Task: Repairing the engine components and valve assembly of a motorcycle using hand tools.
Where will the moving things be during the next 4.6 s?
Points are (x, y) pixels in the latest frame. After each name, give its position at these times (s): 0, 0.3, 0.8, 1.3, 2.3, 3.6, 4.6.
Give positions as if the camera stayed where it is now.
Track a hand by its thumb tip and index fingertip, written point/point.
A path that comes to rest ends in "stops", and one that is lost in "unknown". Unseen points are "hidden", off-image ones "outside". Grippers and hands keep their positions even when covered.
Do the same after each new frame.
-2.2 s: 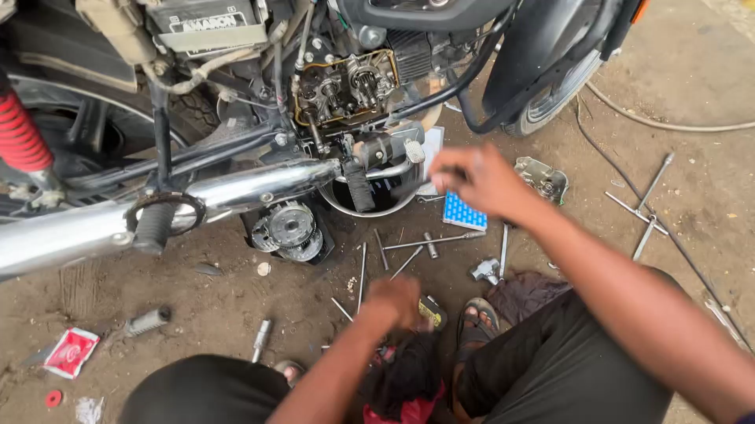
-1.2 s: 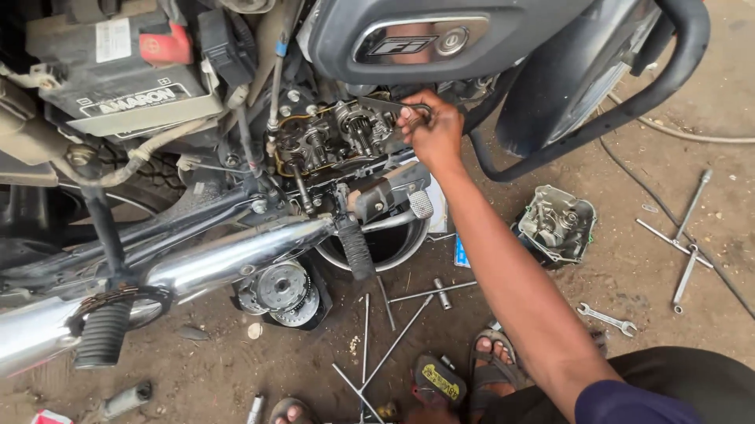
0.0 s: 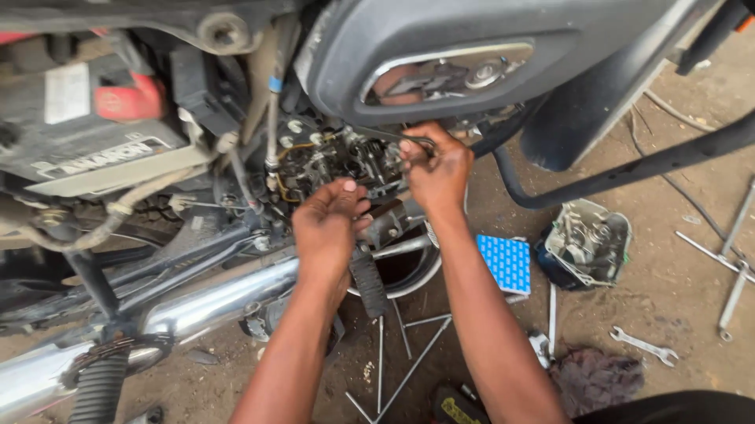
flat dark metal scraper blade: (392, 135) (375, 139) (370, 135) (370, 139) (371, 148) (374, 153) (387, 153)
left hand: (351, 187)/(357, 183) (359, 149)/(369, 152) (365, 132)/(378, 143) (357, 131)/(366, 140) (363, 139)/(371, 148) (366, 146)/(375, 152) (377, 145)/(387, 152)
right hand: (392, 143)/(392, 138) (387, 146)/(385, 137) (386, 145)/(386, 137) (393, 134)/(398, 118) (517, 110)/(504, 137) (484, 109)/(455, 127) (522, 118)/(492, 123)

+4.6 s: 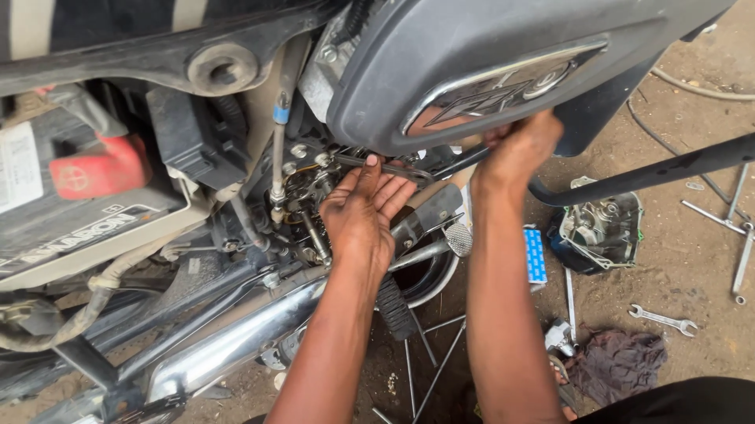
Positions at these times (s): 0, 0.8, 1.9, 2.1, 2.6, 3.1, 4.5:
flat dark metal scraper blade: (382, 167) (365, 171) (369, 180) (375, 178) (370, 177) (364, 180) (342, 181)
left hand: (371, 160)/(381, 166) (356, 163)/(363, 170) (358, 170)/(364, 178) (370, 169)/(378, 178) (358, 167)/(366, 179) (353, 169)/(359, 178) (333, 171)/(339, 182)
right hand: (527, 112)/(493, 119) (504, 101)/(478, 117) (503, 110)/(476, 143) (500, 114)/(480, 149) (507, 104)/(480, 131) (460, 116)/(450, 144) (451, 135)/(445, 164)

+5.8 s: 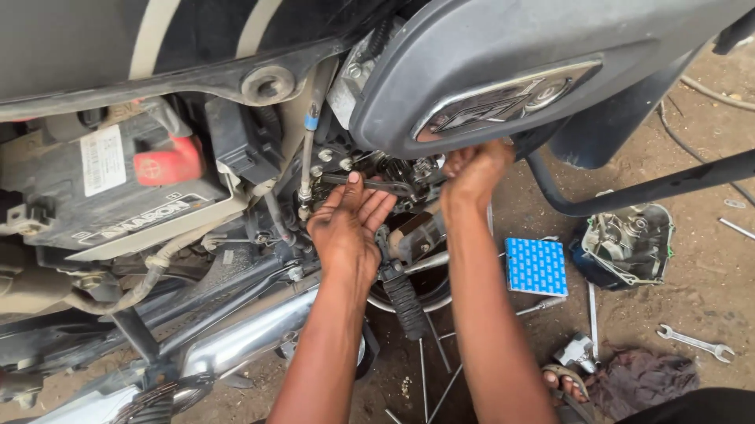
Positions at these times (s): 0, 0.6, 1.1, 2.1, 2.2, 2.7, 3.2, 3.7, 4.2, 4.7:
flat dark metal scraper blade: (368, 184) (366, 184) (359, 185) (349, 190) (354, 202) (347, 259) (319, 279) (316, 338) (343, 351) (336, 344)
left hand: (352, 175)/(360, 180) (348, 177)/(360, 182) (342, 179)/(354, 182) (333, 181)/(345, 184) (338, 190)/(348, 194) (342, 243)/(350, 254) (311, 265)/(323, 273) (318, 338)/(329, 336) (332, 341)/(348, 342) (329, 336)/(342, 334)
right hand: (479, 131)/(455, 141) (468, 137)/(452, 153) (485, 128)/(464, 144) (465, 137)/(455, 160) (425, 152)/(418, 161) (317, 163)/(323, 156) (329, 324)/(325, 312) (402, 324)/(416, 326) (415, 260)/(407, 264) (400, 246)/(390, 245)

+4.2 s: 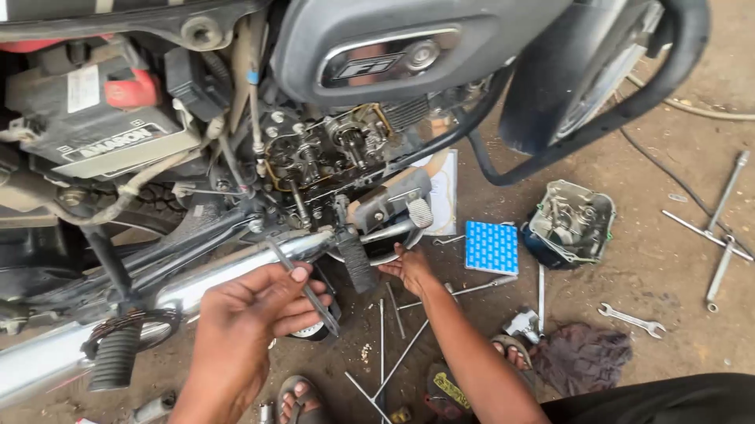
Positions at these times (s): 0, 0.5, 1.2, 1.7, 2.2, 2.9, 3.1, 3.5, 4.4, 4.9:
flat dark metal scraper blade: (304, 286) (301, 286) (326, 281) (354, 278) (354, 247) (356, 135) (346, 136) (349, 136) (349, 142) (323, 149)
left hand: (295, 276)/(310, 281) (295, 277)/(308, 279) (320, 269)/(331, 277) (347, 265)/(356, 270) (347, 234)/(353, 245) (351, 128)/(356, 140) (341, 132)/(348, 142) (342, 132)/(350, 142) (331, 135)/(339, 145) (311, 145)/(324, 153)
right hand: (395, 243)/(388, 247) (383, 230)/(373, 229) (405, 241)/(406, 243) (414, 268)/(425, 272) (404, 234)/(392, 231) (357, 144)/(361, 129) (350, 142)/(350, 128) (352, 143)/(349, 129) (346, 151)/(342, 139) (329, 154)/(326, 143)

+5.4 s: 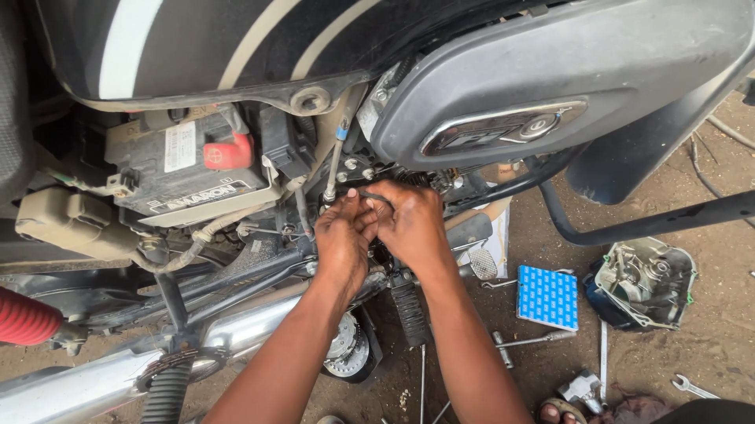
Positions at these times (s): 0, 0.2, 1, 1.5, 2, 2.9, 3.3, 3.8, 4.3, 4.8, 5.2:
flat dark metal scraper blade: (363, 196) (359, 197) (363, 203) (362, 203) (363, 203) (386, 209) (441, 259) (516, 285) (525, 296) (510, 313) (498, 253)
left hand: (354, 191)/(369, 198) (349, 191)/(365, 197) (357, 247)/(368, 238) (362, 249)/(369, 253) (352, 249)/(362, 246) (354, 240)/(351, 234) (341, 207)/(334, 207) (334, 193)/(324, 195) (426, 388)/(431, 364) (429, 368)/(433, 368) (417, 401)/(429, 357)
right hand: (380, 201)/(370, 186) (376, 203)/(365, 189) (377, 206)/(359, 187) (378, 217)/(361, 193) (375, 209)/(370, 197) (390, 221)/(388, 209) (448, 268)/(442, 254) (522, 301)/(516, 283) (534, 310)/(526, 295) (519, 334)/(507, 317) (495, 264)/(493, 254)

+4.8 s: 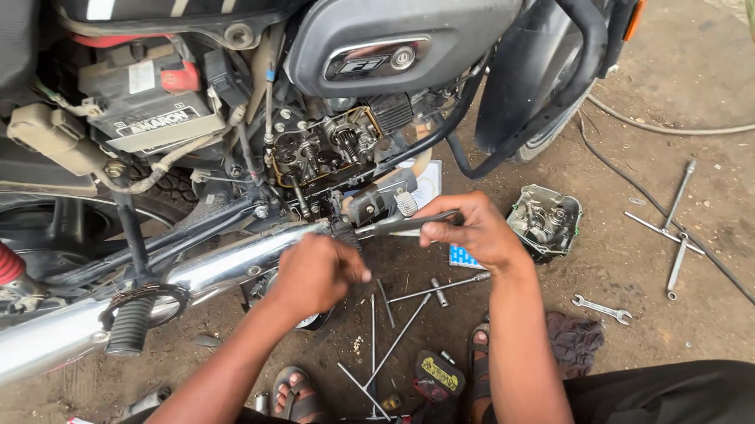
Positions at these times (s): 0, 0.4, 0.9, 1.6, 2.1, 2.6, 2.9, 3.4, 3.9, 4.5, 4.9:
flat dark metal scraper blade: (416, 221) (416, 191) (403, 158) (393, 130) (393, 136) hidden hidden hidden hidden (394, 140) (394, 139)
left hand: (359, 275)/(361, 274) (359, 320)/(367, 282) (361, 162)/(367, 155) (373, 127)/(379, 127) (367, 133)/(375, 132) (365, 131)/(376, 133) (360, 132)/(372, 133) (366, 139)/(373, 138) (359, 133)/(371, 136) (376, 133)/(382, 130) (372, 135)/(380, 134)
right hand: (423, 235)/(416, 227) (415, 200)/(413, 193) (404, 163)/(404, 159) (385, 130)/(386, 119) (427, 116)/(421, 116) (436, 98)/(442, 99) (452, 112)/(451, 113) (456, 103)/(444, 100) (433, 109)/(434, 114) (386, 148)/(393, 132) (382, 136)/(385, 120)

